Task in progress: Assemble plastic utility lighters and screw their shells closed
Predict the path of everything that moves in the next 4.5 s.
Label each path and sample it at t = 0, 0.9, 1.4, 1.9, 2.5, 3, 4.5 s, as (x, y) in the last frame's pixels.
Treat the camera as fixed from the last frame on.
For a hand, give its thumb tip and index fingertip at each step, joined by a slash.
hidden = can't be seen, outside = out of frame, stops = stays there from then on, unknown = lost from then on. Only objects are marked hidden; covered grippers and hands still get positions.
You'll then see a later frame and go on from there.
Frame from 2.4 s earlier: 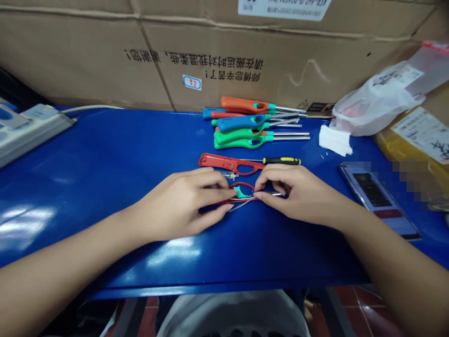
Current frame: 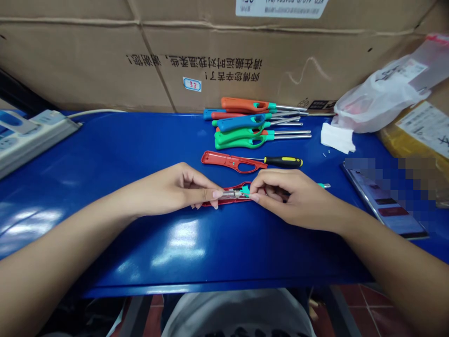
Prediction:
clear lighter fuel tank: (227, 195) (228, 195) (228, 196) (228, 195) (231, 189) (232, 190) (230, 184)
left hand: (224, 196)/(223, 205) (225, 196)/(222, 207) (226, 198)/(225, 206) (227, 197)/(230, 202) (230, 192)/(237, 195) (232, 194)/(238, 193) (230, 189)/(240, 181)
right hand: (253, 195)/(254, 202) (253, 197)/(256, 203) (253, 197)/(255, 203) (253, 193)/(255, 200) (251, 187)/(251, 191) (251, 188)/(249, 191) (252, 183)/(251, 188)

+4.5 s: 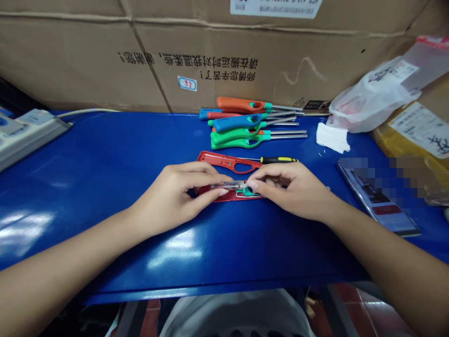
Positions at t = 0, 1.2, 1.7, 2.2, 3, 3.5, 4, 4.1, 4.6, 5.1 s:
clear lighter fuel tank: (226, 185) (226, 184) (227, 184) (221, 194) stops
left hand: (226, 190)/(236, 182) (225, 189)/(235, 180) (227, 190)/(236, 180) (218, 199)/(228, 195) (221, 198)/(227, 197) (220, 196)/(226, 198) (219, 195)/(224, 194) (219, 196)/(225, 194) (223, 196)/(227, 192) (214, 195)/(217, 190)
right hand: (248, 183)/(247, 188) (249, 184)/(247, 188) (248, 185)/(247, 191) (253, 173)/(257, 184) (254, 177)/(258, 189) (254, 186)/(250, 189) (254, 191)/(251, 188) stops

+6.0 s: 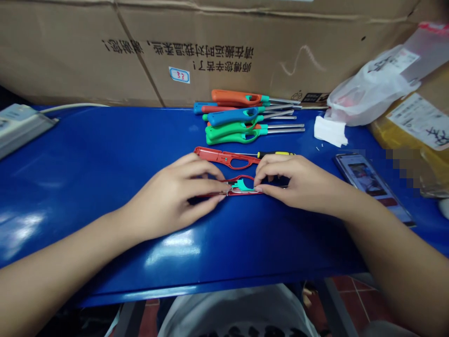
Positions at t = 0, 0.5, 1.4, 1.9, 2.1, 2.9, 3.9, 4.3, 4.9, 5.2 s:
red lighter shell cover half: (226, 157) (226, 157) (226, 157) (226, 157) (226, 157) (226, 160) (234, 175) (234, 179) (231, 184) (231, 184)
clear lighter fuel tank: (224, 189) (225, 188) (223, 189) (222, 188) (222, 189) (215, 189) (215, 189) hidden hidden hidden
left hand: (222, 196)/(233, 190) (225, 202)/(240, 193) (219, 190)/(227, 187) (219, 189)/(226, 186) (219, 190)/(226, 187) (205, 164)/(211, 154) (215, 160)/(216, 168) (222, 193)/(221, 173) (213, 193)/(217, 182) (215, 194)/(218, 183)
right hand: (258, 187)/(256, 190) (262, 187)/(261, 190) (263, 187)/(263, 187) (261, 186)/(263, 188) (261, 186)/(261, 187) (261, 165)/(259, 165) (258, 191)/(246, 169) (256, 192)/(245, 177) (250, 196)/(241, 178) (251, 194)/(240, 177)

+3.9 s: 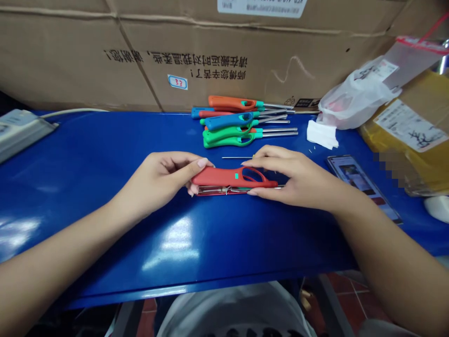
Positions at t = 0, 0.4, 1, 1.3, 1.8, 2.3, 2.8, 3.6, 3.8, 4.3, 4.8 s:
red lighter body with teal trigger and metal nozzle: (232, 191) (230, 191) (227, 190) (227, 191) (227, 192) (228, 186) (226, 185) (223, 175) (221, 179) (226, 178) (222, 171)
red lighter shell cover half: (230, 177) (230, 181) (227, 186) (227, 186) (227, 187) (227, 182) (226, 182) (223, 179) (221, 182) (226, 181) (222, 172)
left hand: (211, 163)/(213, 170) (218, 194)/(217, 175) (210, 195)/(213, 184) (212, 195)/(215, 185) (211, 196)/(214, 185) (214, 191)/(216, 183) (212, 190)/(213, 187) (214, 180)/(216, 174) (215, 166)/(222, 169) (220, 189)/(227, 177) (210, 172)/(217, 166)
right hand: (252, 192)/(241, 171) (250, 192)/(240, 179) (245, 197)/(237, 180) (246, 195)/(236, 179) (244, 195)/(236, 179) (245, 189)/(239, 185) (245, 187)/(242, 182) (251, 179)/(246, 172) (241, 193)/(229, 167) (246, 186)/(233, 173) (252, 182)/(243, 177)

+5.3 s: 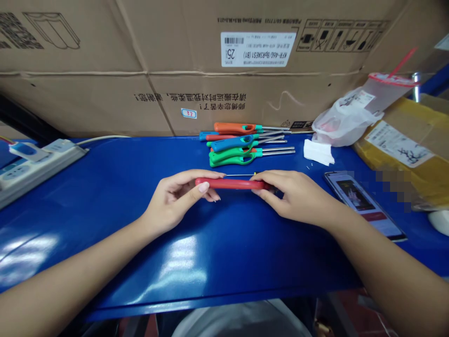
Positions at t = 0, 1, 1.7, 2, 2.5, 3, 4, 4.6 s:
red lighter body with teal trigger and metal nozzle: (232, 183) (229, 187) (225, 191) (226, 187) (229, 202) (236, 201) (229, 190) (230, 190)
red lighter shell cover half: (232, 183) (229, 184) (225, 192) (226, 189) (229, 202) (236, 199) (229, 188) (230, 188)
left hand: (213, 184)/(222, 177) (216, 193)/(218, 182) (221, 201)/(218, 192) (217, 193)/(221, 181) (221, 215)/(229, 201) (226, 216)/(233, 198) (216, 181)/(211, 179) (218, 179)/(212, 179)
right hand: (258, 190)/(251, 186) (258, 190)/(251, 182) (257, 192)/(250, 188) (254, 188)/(248, 189) (242, 210)/(234, 192) (243, 206)/(236, 194) (246, 199)/(239, 179) (249, 194)/(245, 194)

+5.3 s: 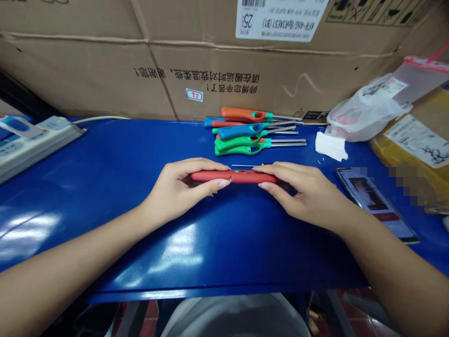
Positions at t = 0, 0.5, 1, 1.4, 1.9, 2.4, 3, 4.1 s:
red lighter body with teal trigger and metal nozzle: (235, 178) (241, 198) (208, 182) (215, 206) (209, 219) (219, 200) (232, 185) (241, 193)
red lighter shell cover half: (235, 174) (241, 197) (208, 182) (215, 206) (209, 219) (219, 200) (232, 187) (241, 194)
left hand: (231, 184)/(229, 172) (235, 211)/(241, 194) (213, 182)/(210, 189) (233, 199)/(219, 217) (234, 204)/(210, 224) (234, 206)/(236, 203) (233, 194)/(233, 178) (232, 204)/(242, 192)
right hand: (264, 185)/(252, 174) (248, 204)/(246, 199) (285, 171)/(279, 170) (254, 196)/(252, 192) (252, 200)/(250, 202) (251, 196)/(250, 197) (258, 191)/(248, 188) (253, 199)/(242, 194)

